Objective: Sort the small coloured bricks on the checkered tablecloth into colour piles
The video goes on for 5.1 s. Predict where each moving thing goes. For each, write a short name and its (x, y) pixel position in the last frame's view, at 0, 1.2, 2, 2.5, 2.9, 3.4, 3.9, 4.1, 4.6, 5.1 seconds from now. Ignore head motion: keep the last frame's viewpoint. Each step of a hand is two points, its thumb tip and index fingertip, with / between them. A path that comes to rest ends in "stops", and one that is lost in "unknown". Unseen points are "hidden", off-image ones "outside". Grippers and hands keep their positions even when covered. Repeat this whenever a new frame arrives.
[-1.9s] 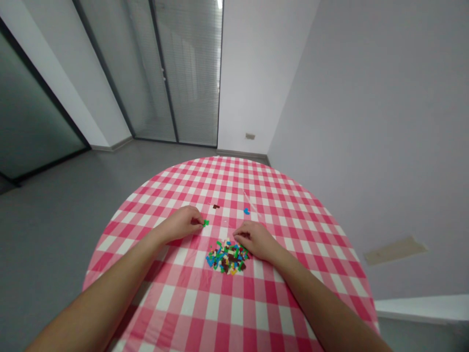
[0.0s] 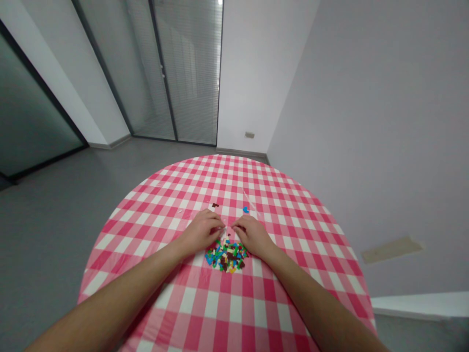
small dark brown brick: (229, 235) (219, 215) (208, 206) (211, 208) stops
small pink brick: hidden hidden hidden (240, 240) (246, 225) (255, 213) (255, 214) (254, 214) stops
left hand: (221, 229)/(225, 232) (215, 215)/(216, 217) (201, 210)/(207, 208) (202, 212)/(212, 206) (202, 210)/(210, 208) stops
right hand: (233, 228)/(230, 231) (233, 223)/(229, 225) (241, 222)/(235, 220) (242, 238)/(240, 241) (248, 226)/(245, 229) (257, 216)/(255, 215) (257, 216)/(252, 218) (257, 216)/(252, 218) (256, 216)/(252, 215) (254, 213)/(251, 213)

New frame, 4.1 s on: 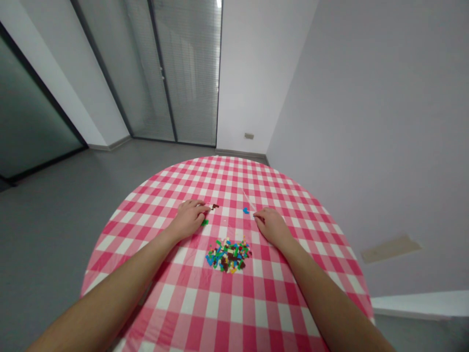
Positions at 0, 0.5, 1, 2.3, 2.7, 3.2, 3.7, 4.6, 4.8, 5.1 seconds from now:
small green brick: hidden hidden hidden hidden (218, 242) (208, 211) (200, 221) hidden hidden hidden
left hand: (202, 212)/(210, 210) (202, 212)/(210, 210) (202, 212)/(210, 211) (212, 232)/(220, 235) (213, 243)/(219, 246) (206, 212)/(209, 213) (198, 221)/(202, 226) (225, 233)/(229, 232) (224, 233)/(229, 233) (217, 231)/(222, 231)
right hand: (256, 217)/(252, 218) (256, 217)/(252, 216) (254, 214)/(251, 214) (245, 237)/(240, 239) (245, 240)/(241, 245) (245, 226)/(242, 229) (241, 229)/(235, 230) (247, 232)/(232, 220) (243, 232)/(232, 222) (237, 233)/(231, 225)

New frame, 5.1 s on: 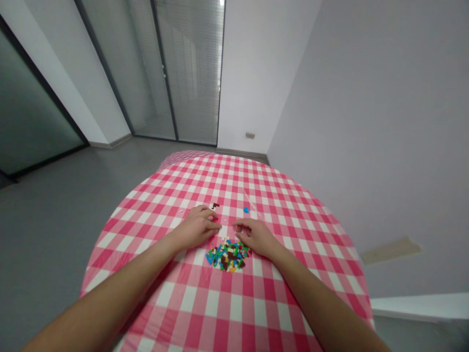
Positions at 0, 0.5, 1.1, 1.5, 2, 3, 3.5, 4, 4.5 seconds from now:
small cream brick: (234, 229) (241, 227) (245, 226) (253, 223) (261, 221) stops
left hand: (218, 230)/(222, 230) (209, 226)/(212, 228) (208, 219)/(213, 220) (207, 223)/(214, 225) (205, 221)/(214, 224) (212, 230)/(220, 234) (213, 230)/(220, 235) (211, 232)/(221, 237) (219, 247)/(230, 248)
right hand: (238, 233)/(232, 224) (243, 228)/(239, 227) (248, 225)/(244, 228) (256, 223)/(253, 229) (264, 220)/(261, 225) (238, 232)/(235, 235) (265, 223)/(264, 229) (262, 219)/(261, 224) (234, 250)/(231, 251)

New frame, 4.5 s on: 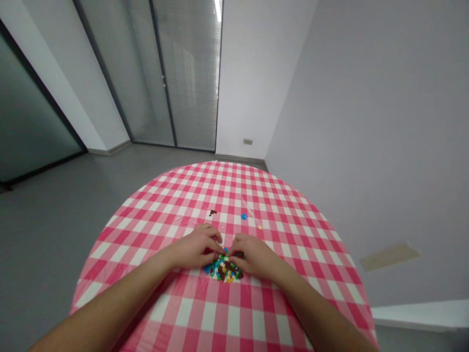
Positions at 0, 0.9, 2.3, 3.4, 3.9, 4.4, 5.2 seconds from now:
small cream brick: hidden hidden hidden hidden hidden (226, 255) (266, 226)
left hand: (216, 255)/(227, 256) (220, 247)/(223, 251) (206, 241)/(217, 245) (218, 248)/(217, 253) (215, 249)/(216, 255) (216, 247)/(216, 253) (220, 246)/(222, 247)
right hand: (232, 258)/(229, 259) (236, 253)/(234, 257) (264, 222)/(260, 221) (229, 250)/(224, 251) (224, 253)/(222, 255) (227, 257)/(225, 259) (271, 225)/(270, 233)

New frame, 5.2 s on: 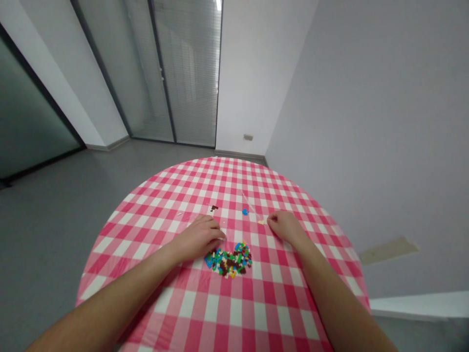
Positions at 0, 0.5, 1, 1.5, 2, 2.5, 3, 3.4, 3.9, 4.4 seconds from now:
small cream brick: hidden hidden (227, 251) (262, 218) (266, 221) (265, 220) hidden hidden hidden hidden
small white brick: hidden hidden hidden hidden hidden (222, 243) (218, 227) (212, 216) (211, 214) hidden
left hand: (221, 241)/(224, 242) (222, 241)/(220, 245) (222, 241)/(220, 245) (221, 243)/(221, 248) (219, 243)/(222, 249) (216, 245)/(223, 247) (216, 227)/(218, 229) (211, 219)/(212, 220) (219, 235)/(221, 239) (220, 238)/(221, 243)
right hand: (272, 220)/(271, 228) (250, 229)/(247, 234) (228, 253)/(228, 256) (264, 217)/(262, 222) (270, 221)/(272, 229) (269, 218)/(267, 223) (258, 221)/(256, 226) (244, 239)/(239, 242) (240, 243)/(237, 248) (243, 234)/(240, 237)

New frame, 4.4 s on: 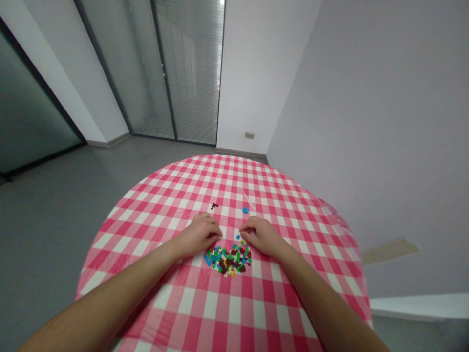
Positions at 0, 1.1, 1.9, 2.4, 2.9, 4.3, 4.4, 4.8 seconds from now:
small blue brick: (238, 237) (246, 219) (247, 216) stops
small blue brick: (235, 247) (235, 247) (235, 247) (235, 247) (234, 246) (250, 214) stops
right hand: (243, 233)/(240, 236) (248, 220)/(245, 221) (249, 218)/(246, 218) (249, 220)/(244, 217) (234, 245)/(232, 250) (252, 218)/(250, 215) stops

